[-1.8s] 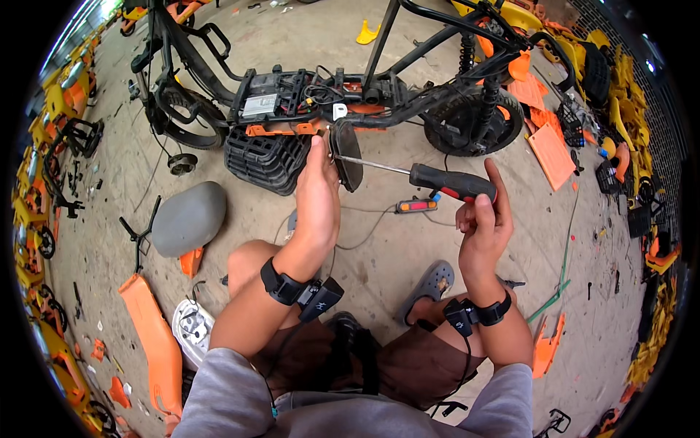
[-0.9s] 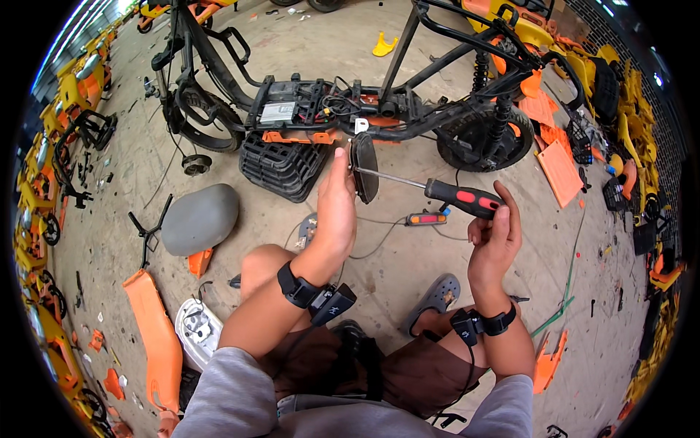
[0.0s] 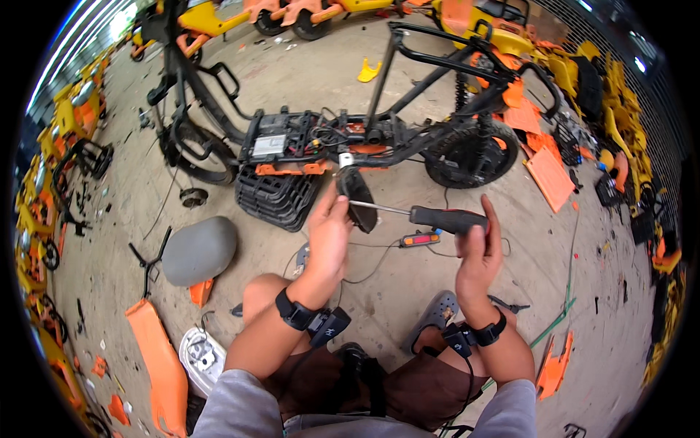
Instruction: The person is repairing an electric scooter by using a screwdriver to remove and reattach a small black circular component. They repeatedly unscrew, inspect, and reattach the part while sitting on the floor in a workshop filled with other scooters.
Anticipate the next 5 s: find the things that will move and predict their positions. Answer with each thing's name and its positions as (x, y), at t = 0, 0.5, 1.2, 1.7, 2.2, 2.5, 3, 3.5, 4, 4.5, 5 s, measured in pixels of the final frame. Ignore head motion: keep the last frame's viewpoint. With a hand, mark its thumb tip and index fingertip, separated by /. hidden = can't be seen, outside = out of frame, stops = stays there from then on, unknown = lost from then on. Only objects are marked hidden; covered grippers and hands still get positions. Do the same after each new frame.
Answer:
black and red screwdriver: (421, 216) (420, 215) (411, 212) (395, 212) (388, 214) (404, 214) (407, 217) (411, 219) (413, 219) (452, 244) (482, 244)
black round component with metal bracket: (357, 198) (350, 198) (340, 186) (323, 190) (326, 188) (331, 185) (336, 184) (334, 185) (336, 186) (387, 212) (409, 211)
left hand: (342, 197)/(346, 177) (334, 197)/(340, 174) (330, 189)/(322, 168) (324, 186)/(307, 168) (316, 184)/(309, 168) (325, 184)/(316, 168) (328, 183)/(321, 167) (327, 183)/(317, 167) (332, 184)/(325, 169) (367, 211)/(379, 187) (387, 207)/(402, 194)
right hand: (476, 226)/(482, 197) (451, 232)/(473, 200) (446, 222)/(452, 200) (425, 236)/(437, 199) (419, 233)/(430, 219) (428, 234)/(452, 199) (433, 234)/(450, 201) (435, 233)/(455, 196) (438, 238)/(457, 202) (490, 258)/(501, 229) (520, 256)/(526, 227)

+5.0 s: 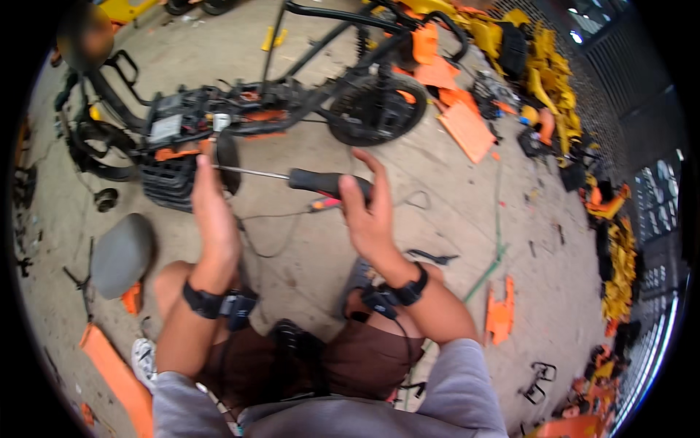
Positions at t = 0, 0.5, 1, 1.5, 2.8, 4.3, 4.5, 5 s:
black and red screwdriver: (299, 178) (288, 175) (291, 181) (301, 141) (269, 151) (296, 134) (288, 97) (289, 100)
black round component with metal bracket: (226, 160) (221, 156) (227, 164) (218, 125) (205, 136) (205, 110) (197, 76) (202, 79)
left hand: (201, 158)/(223, 146) (195, 154)/(210, 135) (209, 161)/(218, 144) (189, 118)/(212, 117) (190, 131)/(199, 120) (204, 95)/(210, 95) (196, 64)/(198, 65) (200, 73)/(199, 76)
right hand: (341, 186)/(355, 158) (331, 189)/(346, 152) (326, 187)/(337, 163) (355, 141)/(355, 129) (308, 158)/(323, 128) (332, 124)/(346, 100) (329, 93)/(345, 72) (336, 101)/(349, 74)

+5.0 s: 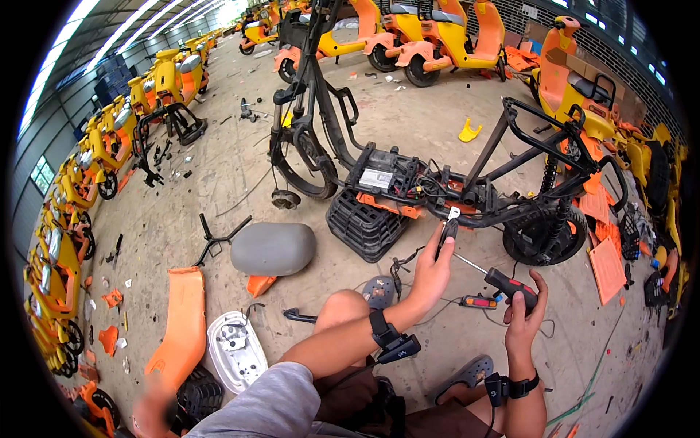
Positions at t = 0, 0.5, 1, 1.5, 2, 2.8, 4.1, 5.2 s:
black and red screwdriver: (494, 277) (492, 278) (490, 279) (490, 279) (489, 280) (492, 280) (481, 285) (487, 285)
black round component with metal bracket: (447, 235) (447, 236) (445, 239) (444, 240) (445, 241) (448, 242) (432, 236) (452, 245)
left hand: (452, 237)/(441, 226) (451, 238)/(439, 223) (452, 243)/(438, 226) (451, 246)/(438, 228) (451, 248)/(437, 229) (434, 237)/(442, 227) (426, 226)/(415, 218) (435, 234)/(447, 233)
right hand: (520, 293)/(531, 271) (518, 292)/(527, 275) (519, 291)/(527, 274) (515, 291)/(524, 275) (519, 289)/(520, 277) (526, 284)/(506, 291) (488, 300)/(492, 290) (515, 289)/(509, 286)

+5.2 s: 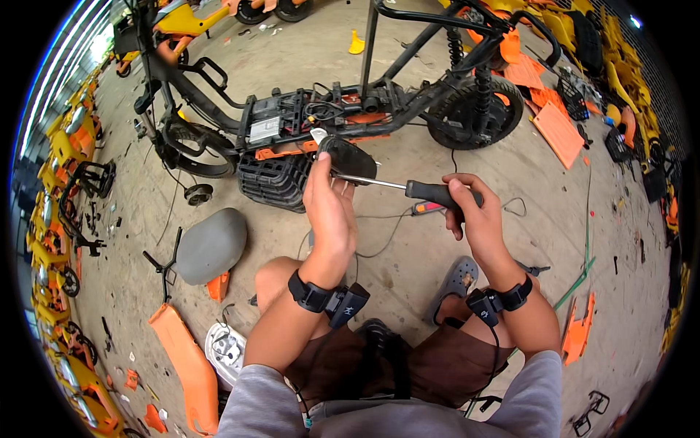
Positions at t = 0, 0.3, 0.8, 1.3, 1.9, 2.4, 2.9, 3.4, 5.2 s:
black round component with metal bracket: (348, 159) (340, 158) (348, 153) (348, 155) (347, 158) (352, 157) (340, 158) (349, 160) (360, 168)
left hand: (320, 156)/(337, 148) (304, 157)/(330, 144) (319, 161)/(337, 141) (342, 157)/(332, 143) (343, 158)/(329, 139) (351, 159)/(339, 138) (342, 161)/(328, 140) (353, 161)/(342, 140) (374, 175)/(356, 155)
right hand: (452, 182)/(445, 180) (440, 209)/(453, 180) (463, 186)/(445, 197) (461, 195)/(454, 192) (471, 207)/(468, 184) (462, 217)/(468, 189) (449, 214)/(449, 190) (450, 205)/(450, 186) (448, 204)/(447, 192)

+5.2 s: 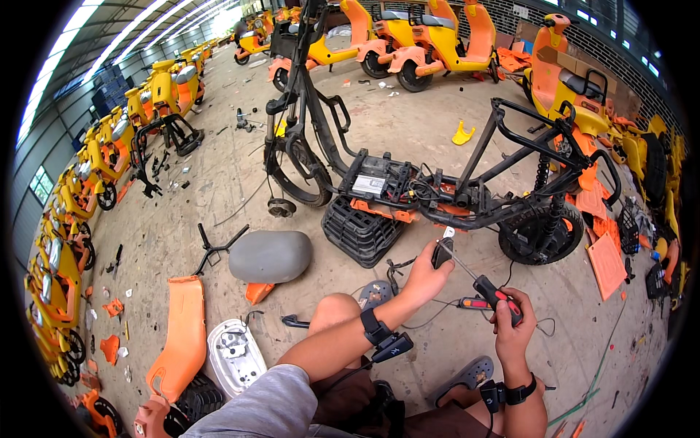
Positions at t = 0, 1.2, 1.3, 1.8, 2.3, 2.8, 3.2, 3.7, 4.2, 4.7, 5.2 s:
black and red screwdriver: (482, 286) (475, 284) (475, 283) (477, 284) (486, 282) (486, 278) (491, 278) (486, 279) (485, 280) (485, 280) (467, 278)
black round component with metal bracket: (443, 252) (436, 243) (435, 243) (435, 243) (439, 242) (437, 242) (439, 240) (437, 238) (438, 238) (438, 240) (420, 237)
left hand: (452, 261)/(443, 239) (440, 250)/(434, 225) (439, 248)/(434, 224) (437, 246)/(434, 225) (440, 246)/(438, 223) (439, 244)/(436, 222) (444, 256)/(438, 223) (444, 257)/(437, 220) (446, 255)/(437, 221) (449, 254)/(437, 224) (422, 247)/(419, 228)
right hand: (501, 301)/(503, 292) (489, 303)/(493, 290) (492, 301)/(494, 290) (495, 299)/(496, 289) (505, 297)/(510, 287) (498, 299)/(516, 283) (506, 297)/(524, 277) (513, 287)/(501, 288) (503, 293)/(502, 288) (503, 293)/(499, 288) (484, 293)/(484, 286)

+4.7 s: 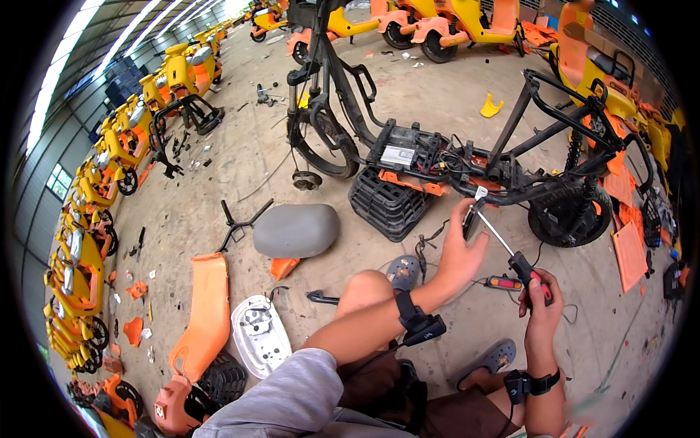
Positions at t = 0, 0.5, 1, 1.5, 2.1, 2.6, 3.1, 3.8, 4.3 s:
black and red screwdriver: (518, 262) (501, 259) (498, 263) (501, 260) (503, 261) (503, 261) (515, 261) stops
black round component with metal bracket: (472, 217) (454, 213) (448, 219) (454, 214) (456, 215) (457, 212) (469, 211) stops
left hand: (483, 232)/(471, 199) (456, 223)/(453, 203) (441, 209)/(444, 208) (445, 208)/(445, 204) (450, 208)/(451, 205) (454, 208)/(453, 206) (467, 207)/(465, 205) (462, 206)/(461, 201) (462, 216)/(462, 199)
right hand: (536, 277)/(531, 271) (517, 276)/(517, 268) (514, 278)/(513, 270) (518, 277)/(514, 270) (513, 282)/(519, 270) (515, 281)/(520, 270) (527, 279)/(533, 267) (523, 283)/(532, 269) (523, 283)/(532, 270)

